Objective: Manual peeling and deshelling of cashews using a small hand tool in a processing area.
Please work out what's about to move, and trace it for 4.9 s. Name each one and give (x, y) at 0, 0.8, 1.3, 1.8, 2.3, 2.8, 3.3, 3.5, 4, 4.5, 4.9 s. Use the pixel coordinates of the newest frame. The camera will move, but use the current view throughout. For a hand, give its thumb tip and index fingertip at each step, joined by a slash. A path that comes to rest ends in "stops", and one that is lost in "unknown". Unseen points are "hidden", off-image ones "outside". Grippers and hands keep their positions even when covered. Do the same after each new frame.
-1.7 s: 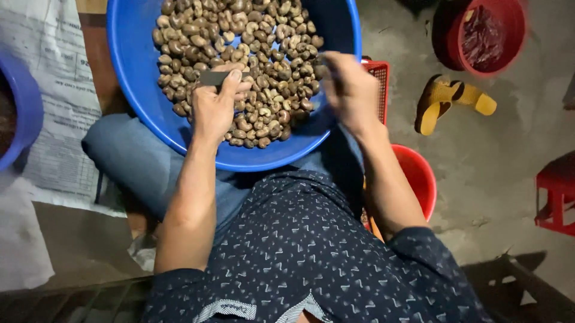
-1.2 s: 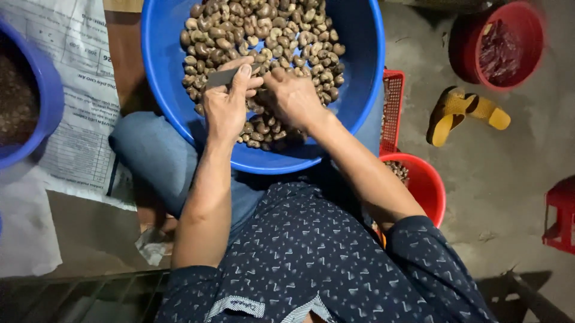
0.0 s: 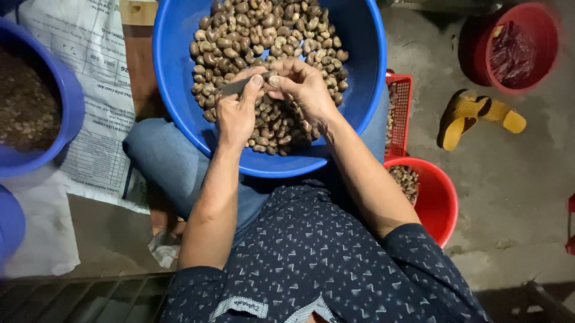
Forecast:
small grey metal peeling knife: (240, 86) (244, 83) (221, 78) (216, 79) (226, 80) (233, 85) (231, 87) (229, 87) (228, 87) (229, 86) (233, 88)
brown cashew nut: (271, 76) (274, 72) (415, 92) hidden hidden hidden hidden hidden hidden hidden hidden
left hand: (258, 81)/(261, 71) (259, 76)/(263, 67) (238, 72)/(241, 62) (229, 69)/(237, 65) (246, 62)/(252, 63) (251, 76)/(257, 71) (250, 79)/(256, 73) (246, 76)/(253, 67) (245, 75)/(251, 67) (245, 79)/(251, 70) (251, 80)/(256, 71)
right hand: (275, 80)/(272, 68) (276, 77)/(274, 70) (410, 97)/(415, 86) (271, 104)/(261, 102) (252, 112)/(253, 97) (271, 81)/(264, 70) (266, 81)/(260, 66) (268, 82)/(260, 67) (265, 80)/(262, 64) (267, 76)/(264, 63) (269, 76)/(263, 60)

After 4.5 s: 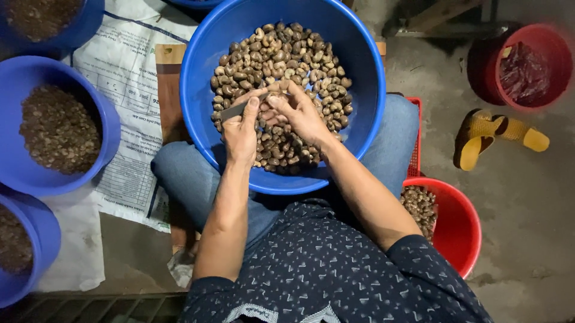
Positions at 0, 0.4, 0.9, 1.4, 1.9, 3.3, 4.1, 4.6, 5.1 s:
small grey metal peeling knife: (239, 109) (243, 110) (241, 107) (227, 107) (221, 110) (249, 108) (247, 111) (256, 111) (256, 110)
brown cashew nut: (272, 92) (272, 95) (393, 83) hidden hidden hidden hidden hidden hidden
left hand: (253, 101)/(258, 94) (257, 102)/(262, 94) (254, 100)/(262, 95) (241, 98)/(244, 89) (236, 101)/(237, 89) (265, 98)/(272, 91) (263, 101)/(270, 92) (269, 102)/(272, 96) (272, 102)/(277, 97)
right hand: (273, 98)/(270, 87) (275, 98)/(269, 85) (394, 84)/(399, 73) (418, 117)/(425, 107) (290, 102)/(277, 98) (287, 99)/(277, 87) (284, 104)/(278, 85) (287, 99)/(281, 87) (282, 102)/(285, 93)

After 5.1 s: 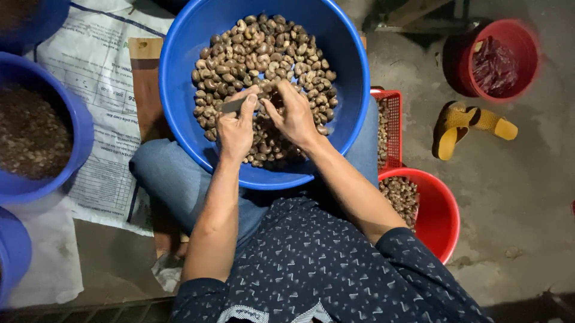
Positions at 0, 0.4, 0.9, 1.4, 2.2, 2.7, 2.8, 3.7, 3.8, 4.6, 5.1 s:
small grey metal peeling knife: (237, 105) (229, 105) (221, 102) (217, 107) (229, 106) (233, 104) (233, 106) (228, 107) (225, 106) (210, 106) (208, 110)
brown cashew nut: (266, 92) (317, 87) hidden hidden hidden hidden hidden hidden hidden hidden hidden
brown cashew nut: hidden hidden hidden hidden (267, 96) (267, 94) (268, 95) (302, 83) (337, 83) hidden hidden
left hand: (253, 96)/(258, 91) (244, 97)/(249, 87) (235, 94)/(239, 86) (230, 98)/(233, 90) (242, 97)/(252, 90) (250, 94)/(258, 88) (253, 97)/(260, 92) (243, 96)/(252, 93) (238, 96)/(247, 93) (221, 94)/(229, 89) (221, 100)/(227, 90)
right hand: (263, 97)/(266, 87) (312, 95)/(317, 78) (394, 88)/(409, 74) (258, 97)/(256, 82) (267, 104)/(266, 84) (268, 103)/(269, 82) (267, 105)/(269, 84) (302, 82)/(306, 76) (339, 84)/(344, 79) (330, 89)/(329, 81) (255, 101)/(249, 89)

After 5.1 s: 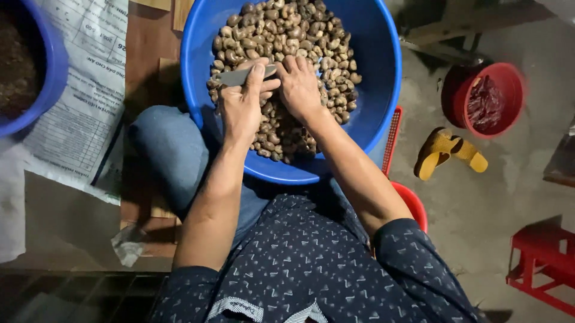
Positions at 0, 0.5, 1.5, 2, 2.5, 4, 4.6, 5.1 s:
small grey metal peeling knife: (241, 77) (264, 79) (270, 81) (268, 80) (268, 80) (215, 75) (250, 77) (253, 78)
left hand: (259, 71)/(266, 61) (280, 72)/(289, 67) (290, 76)/(296, 71) (288, 75)/(295, 70) (284, 75)/(291, 68) (228, 63)/(236, 50) (266, 71)/(274, 64) (269, 69)/(277, 64)
right hand: (282, 79)/(279, 64) (304, 76)/(298, 71) (306, 84)/(307, 60) (300, 89)/(305, 67) (300, 89)/(308, 77) (289, 58)/(290, 40) (287, 81)/(288, 68) (285, 78)/(290, 71)

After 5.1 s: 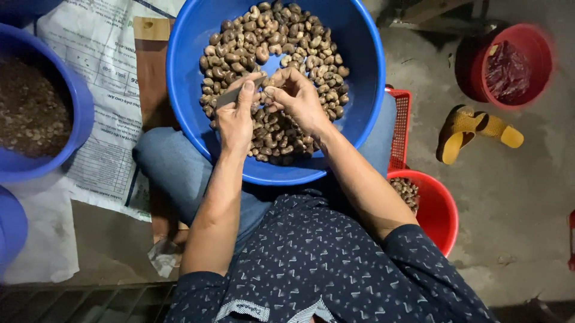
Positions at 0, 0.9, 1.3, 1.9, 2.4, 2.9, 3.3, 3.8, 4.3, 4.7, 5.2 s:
small grey metal peeling knife: (235, 94) (238, 94) (237, 94) (238, 93) (236, 93) (237, 88) (238, 88) (234, 90) (204, 87) (183, 94) (190, 103)
brown cashew nut: (268, 83) (269, 83) (268, 84) (268, 86) (268, 80) (274, 80) (275, 80) (291, 72) hidden hidden hidden
left hand: (248, 83)/(257, 77) (251, 86)/(259, 75) (252, 83)/(260, 73) (252, 84)/(259, 75) (249, 83)/(258, 74) (253, 78)/(264, 68) (253, 80)/(264, 70) (246, 76)/(259, 73) (222, 79)/(225, 68) (199, 82)/(196, 68) (208, 91)/(203, 77)
right hand: (269, 89)/(273, 81) (269, 87)/(273, 80) (268, 90)/(274, 79) (269, 92)/(274, 85) (276, 86)/(272, 88) (281, 79)/(274, 88) (284, 78)/(275, 82) (293, 75)/(288, 71) (413, 105)/(414, 104) (398, 70)/(403, 58) (263, 70)/(255, 50)

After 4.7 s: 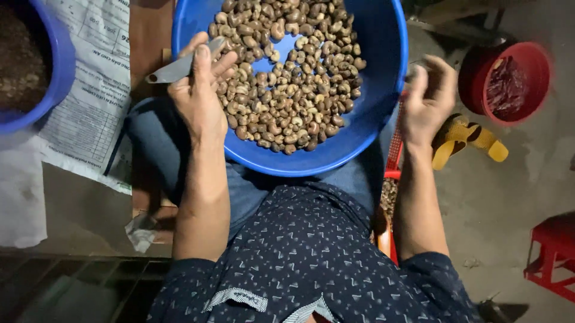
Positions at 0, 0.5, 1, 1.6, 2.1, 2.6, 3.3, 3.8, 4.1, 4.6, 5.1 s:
small grey metal peeling knife: (184, 66) (190, 76) (227, 74) (238, 74) (235, 73) (225, 62) (186, 68) (190, 66) (227, 66) (252, 74) (246, 73)
brown cashew nut: hidden hidden (263, 67) (275, 69) (274, 61) (417, 81) hidden hidden hidden hidden hidden
brown cashew nut: hidden hidden hidden hidden hidden hidden hidden hidden (267, 60) (284, 69) (282, 66)
left hand: (204, 54)/(201, 37) (212, 66)/(208, 49) (249, 71)/(252, 60) (259, 68)/(265, 61) (260, 68)/(263, 58) (245, 58)/(246, 46) (204, 52)/(201, 36) (208, 53)/(211, 39) (243, 56)/(246, 47) (276, 72)/(283, 66) (268, 70)/(277, 63)
right hand: (417, 69)/(426, 58) (270, 50)/(264, 26) (265, 75)/(266, 62) (271, 75)/(275, 59) (281, 67)/(272, 64) (420, 84)/(421, 73) (307, 55)/(309, 38) (247, 61)/(238, 40) (272, 67)/(270, 64) (285, 71)/(280, 60) (284, 72)/(282, 64)

